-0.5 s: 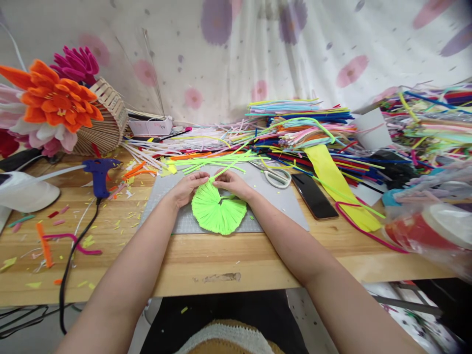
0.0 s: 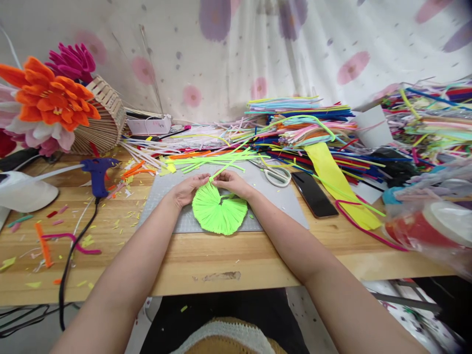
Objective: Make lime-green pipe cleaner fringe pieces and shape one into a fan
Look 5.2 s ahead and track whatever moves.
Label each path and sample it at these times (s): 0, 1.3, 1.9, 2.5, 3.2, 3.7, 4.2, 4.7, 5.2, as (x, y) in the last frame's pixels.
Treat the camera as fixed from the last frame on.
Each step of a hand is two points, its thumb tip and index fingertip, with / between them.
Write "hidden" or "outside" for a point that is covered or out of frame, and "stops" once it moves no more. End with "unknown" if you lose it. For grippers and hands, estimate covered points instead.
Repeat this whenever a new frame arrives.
lime-green pipe cleaner fan: (219, 210) (216, 209) (211, 206) stops
left hand: (212, 180)/(212, 177) (211, 178)/(205, 175) (204, 176)/(200, 176) (201, 175)/(199, 172) (201, 173)/(198, 173) (201, 173)/(199, 171) (202, 172)/(199, 169) stops
right hand: (211, 185)/(214, 181) (217, 172)/(220, 175) (232, 163)/(230, 164) (215, 167)/(214, 166) (214, 177)/(212, 170) (207, 179)/(206, 181) (203, 176)/(202, 177) (203, 178)/(204, 181) (202, 172)/(205, 176)

